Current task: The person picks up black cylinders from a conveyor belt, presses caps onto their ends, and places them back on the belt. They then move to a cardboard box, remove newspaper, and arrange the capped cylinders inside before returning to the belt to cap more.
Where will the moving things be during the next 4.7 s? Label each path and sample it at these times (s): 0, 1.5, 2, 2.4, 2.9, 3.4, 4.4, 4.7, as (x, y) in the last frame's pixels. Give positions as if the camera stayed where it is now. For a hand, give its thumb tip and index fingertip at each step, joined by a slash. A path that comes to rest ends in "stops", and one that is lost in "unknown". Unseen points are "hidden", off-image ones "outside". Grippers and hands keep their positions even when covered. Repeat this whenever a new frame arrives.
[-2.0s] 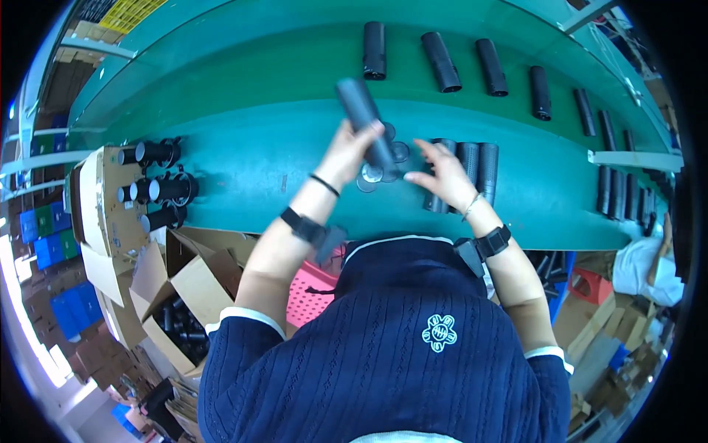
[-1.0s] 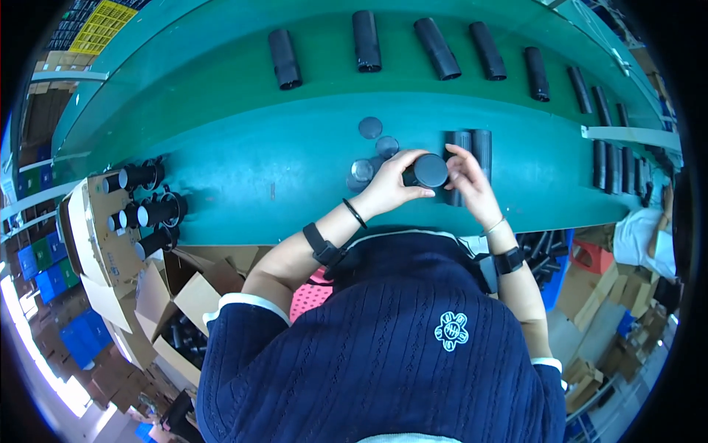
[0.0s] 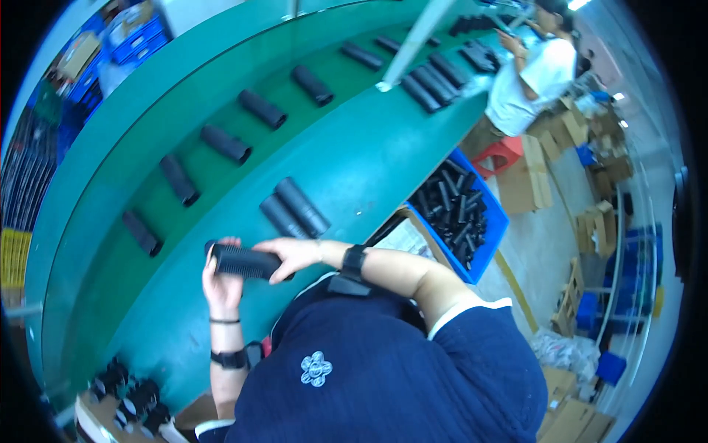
black cylinder: (246, 262) (128, 253) (124, 261) stops
black cylinder: (302, 206) (327, 199) (293, 214) (281, 254) (279, 257) (273, 269) (135, 281) (128, 273)
black cylinder: (284, 219) (284, 219) (284, 219) (284, 219) (284, 219) (284, 219) (293, 223) (257, 243)
left hand: (212, 256)/(226, 237) (143, 251)/(126, 257) (240, 249)/(230, 226) (284, 276)/(261, 250) (273, 267)/(264, 248) (242, 301)/(237, 262) (137, 280)/(126, 283) (132, 271)/(114, 274)
right hand: (273, 280)/(252, 247) (320, 195)/(328, 179) (294, 235)/(283, 201) (275, 244)/(263, 236) (271, 252)/(258, 249) (295, 285)/(259, 255) (293, 222)/(303, 194) (277, 255)/(268, 224)

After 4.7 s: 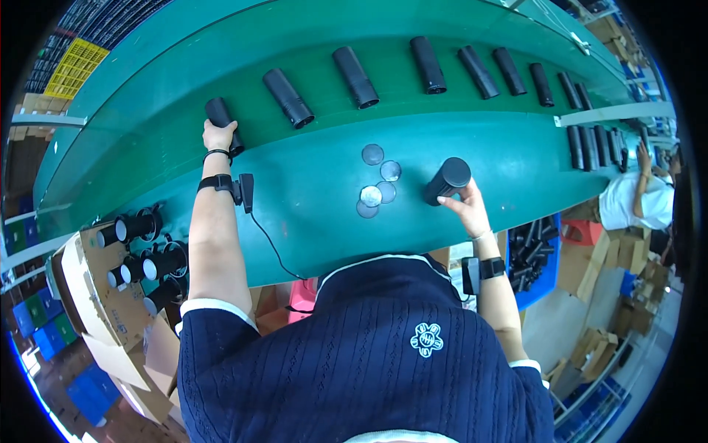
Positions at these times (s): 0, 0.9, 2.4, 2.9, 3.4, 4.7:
black cylinder: (223, 124) (287, 100) (287, 100) (287, 100) (287, 100) hidden
black cylinder: (447, 182) (333, 236) (228, 127) (224, 111) (273, 103) hidden
newspaper sheet: hidden hidden hidden hidden (481, 274) (470, 319)
left hand: (234, 125)/(208, 118) (366, 240)/(346, 207) (245, 123)/(217, 114) (235, 104)/(211, 101) (323, 132)/(323, 125) (452, 258)/(451, 255)
right hand: (442, 201)/(450, 169) (365, 212)/(351, 206) (378, 218)/(351, 195) (365, 198)/(354, 164) (452, 250)/(451, 249) (443, 343)/(444, 348)

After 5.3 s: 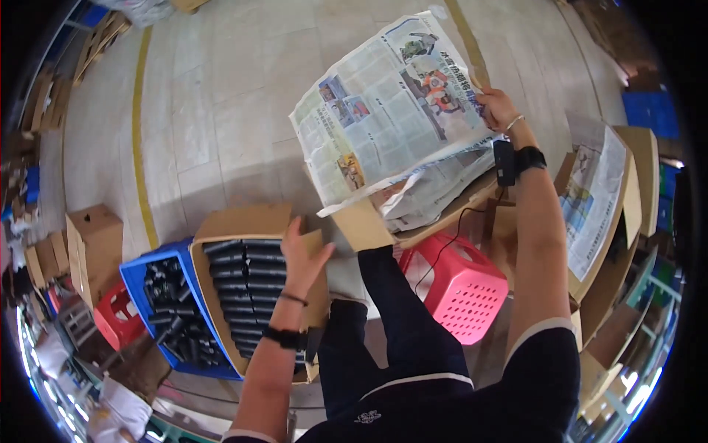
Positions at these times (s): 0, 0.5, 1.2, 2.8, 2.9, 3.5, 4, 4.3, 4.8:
newspaper sheet: (389, 111) (413, 114) (441, 134) (417, 147) (418, 146) (419, 138) (389, 147) stops
left hand: (333, 246)/(304, 220) (411, 155)/(423, 130) (455, 209)/(453, 181) (385, 225)/(400, 198) (389, 228)/(403, 201) (374, 172)/(367, 151) (320, 282)/(320, 278) (288, 326)/(291, 320) (282, 339)/(284, 340)
right hand: (477, 95)/(474, 97) (472, 156)/(469, 156) (480, 165)/(499, 142) (419, 128)/(429, 112) (427, 145)/(437, 123) (419, 206)/(423, 191) (369, 257)/(366, 246) (314, 319)/(308, 310) (266, 248)/(261, 234)

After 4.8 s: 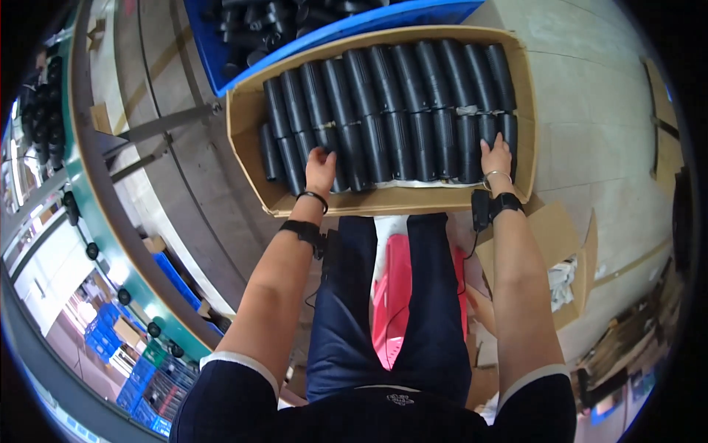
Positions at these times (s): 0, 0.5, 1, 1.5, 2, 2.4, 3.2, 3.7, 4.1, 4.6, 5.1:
bunch of black cylinders: (420, 146) (420, 146) (427, 149) (435, 155) (426, 153) (430, 157) (430, 162) (395, 217) (250, 370) (165, 360) (161, 336)
left hand: (332, 154)/(324, 151) (371, 149)/(344, 139) (367, 156)/(344, 138) (370, 155)/(350, 137) (381, 135)/(369, 138) (398, 141)/(393, 140) (396, 156)/(412, 154) (344, 235)/(375, 218) (223, 367)/(246, 347) (175, 369)/(177, 344) (178, 357)/(179, 340)
right hand: (483, 143)/(496, 135) (491, 147)/(508, 138) (493, 152)/(505, 134) (507, 149)/(526, 134) (472, 157)/(483, 133) (476, 162)/(469, 134) (471, 175)/(466, 140) (459, 239)/(449, 164) (292, 408)/(266, 294) (145, 366)/(142, 331) (132, 321)/(138, 291)

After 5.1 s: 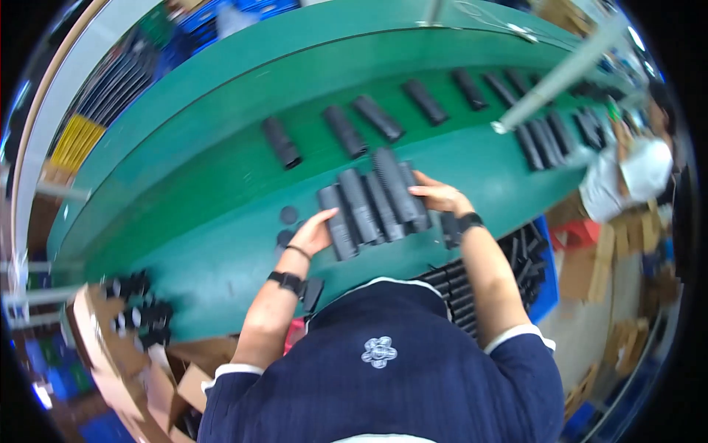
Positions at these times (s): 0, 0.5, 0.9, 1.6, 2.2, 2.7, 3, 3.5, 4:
bunch of black cylinders: (373, 205) (367, 209) (356, 212) (334, 220) stops
black cylinder: hidden (398, 178) (396, 172) (335, 208) (283, 275) (285, 269) (285, 266) (284, 264) (291, 262)
left hand: (333, 210)/(342, 205) (323, 232)/(297, 220) (325, 234)/(303, 222) (319, 237)/(304, 210) (284, 280)/(279, 250) (295, 279)/(283, 249) (296, 276)/(282, 248) (291, 266)/(285, 243) (304, 273)/(285, 248)
right hand: (408, 188)/(403, 173) (423, 182)/(426, 166) (393, 157)/(406, 137) (342, 224)/(340, 184) (285, 250)/(276, 245) (292, 257)/(280, 246) (290, 262)/(278, 246) (286, 261)/(275, 243) (296, 277)/(278, 249)

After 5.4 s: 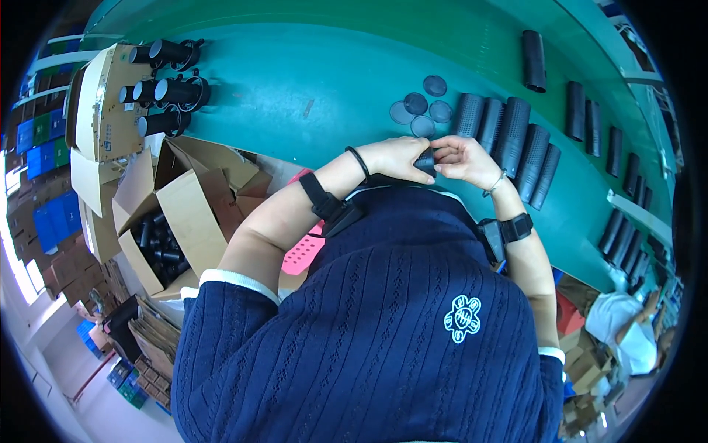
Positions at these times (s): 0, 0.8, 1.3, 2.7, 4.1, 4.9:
black cylinder: (425, 162) (416, 167) (415, 166) (386, 139) (419, 136) (419, 138)
round black cap: (415, 103) (415, 103) (415, 103) (423, 118) (427, 132) (426, 134)
left hand: (430, 186)/(420, 156) (422, 190)/(412, 163) (417, 190)/(406, 164) (398, 147)/(416, 115) (425, 155)/(425, 122) (424, 154)/(422, 126)
right hand: (438, 170)/(430, 148) (430, 174)/(423, 158) (424, 179)/(420, 162) (433, 132)/(423, 93) (428, 155)/(418, 118) (426, 157)/(415, 120)

